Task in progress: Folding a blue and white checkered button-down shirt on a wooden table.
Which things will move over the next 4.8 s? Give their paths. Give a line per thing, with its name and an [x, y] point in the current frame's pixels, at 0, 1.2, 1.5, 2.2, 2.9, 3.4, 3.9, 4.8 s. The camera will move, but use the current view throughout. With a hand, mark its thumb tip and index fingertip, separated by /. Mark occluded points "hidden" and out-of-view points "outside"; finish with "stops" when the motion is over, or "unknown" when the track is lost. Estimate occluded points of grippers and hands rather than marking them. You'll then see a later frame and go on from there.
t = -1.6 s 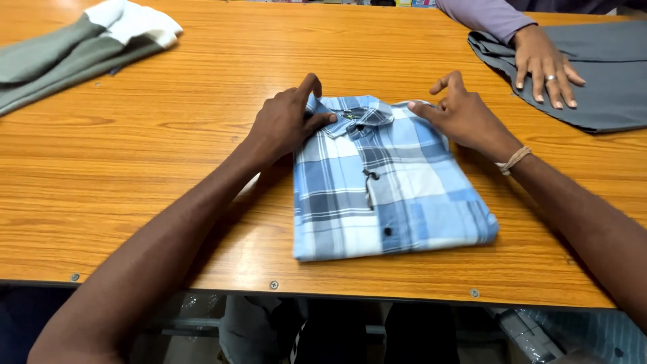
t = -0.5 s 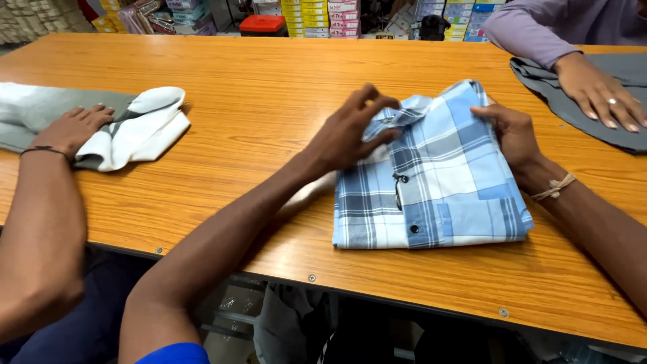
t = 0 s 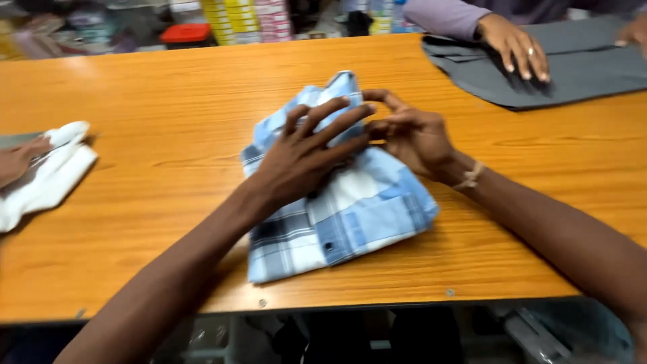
blue and white checkered shirt: [334, 187] [319, 124] [362, 153] [353, 168] [352, 170] [358, 173] [359, 176] [359, 171]
left hand: [350, 163]/[374, 135] [290, 95]/[269, 85] [277, 146]/[277, 138] [293, 134]/[282, 124] [293, 113]/[284, 113] [300, 133]/[296, 121] [348, 157]/[341, 123] [370, 170]/[351, 123]
right hand: [394, 112]/[364, 94] [397, 91]/[412, 50] [398, 109]/[414, 72] [389, 116]/[403, 117] [383, 119]/[392, 112] [383, 126]/[392, 119] [371, 133]/[376, 114] [359, 156]/[355, 119]

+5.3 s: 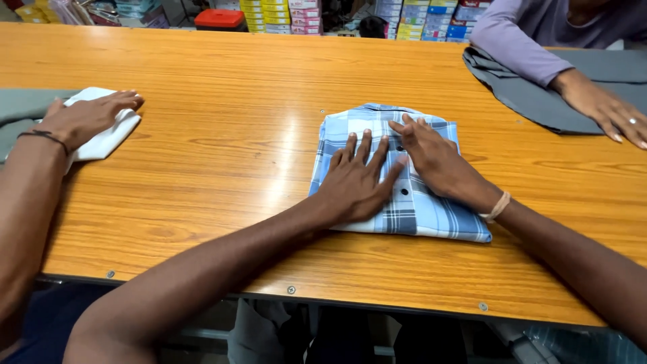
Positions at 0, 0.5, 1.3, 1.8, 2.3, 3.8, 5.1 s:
blue and white checkered shirt: [396, 174] [393, 165] [414, 149] [418, 150] [416, 149] [402, 161] [402, 161]
left hand: [403, 178]/[388, 135] [371, 146]/[356, 123] [359, 163]/[330, 171] [362, 148]/[346, 144] [351, 171]/[336, 166] [369, 147]/[362, 114] [384, 172]/[386, 138]
right hand: [397, 147]/[391, 123] [388, 152]/[391, 122] [410, 133]/[414, 108] [412, 132]/[415, 107] [409, 135]/[411, 109] [396, 150]/[396, 120] [396, 150]/[395, 120]

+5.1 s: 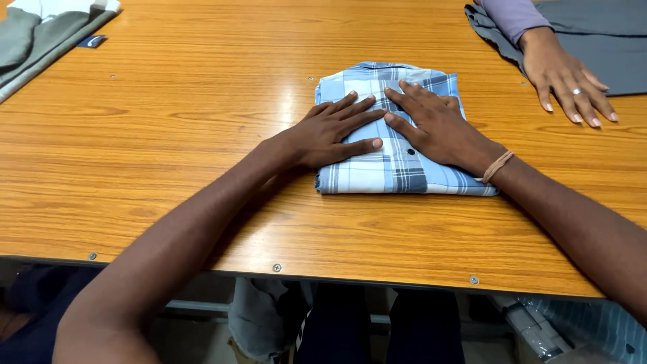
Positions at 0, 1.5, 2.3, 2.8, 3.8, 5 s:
right hand: [390, 122]/[390, 90] [391, 123]/[392, 91] [418, 101]/[426, 82] stops

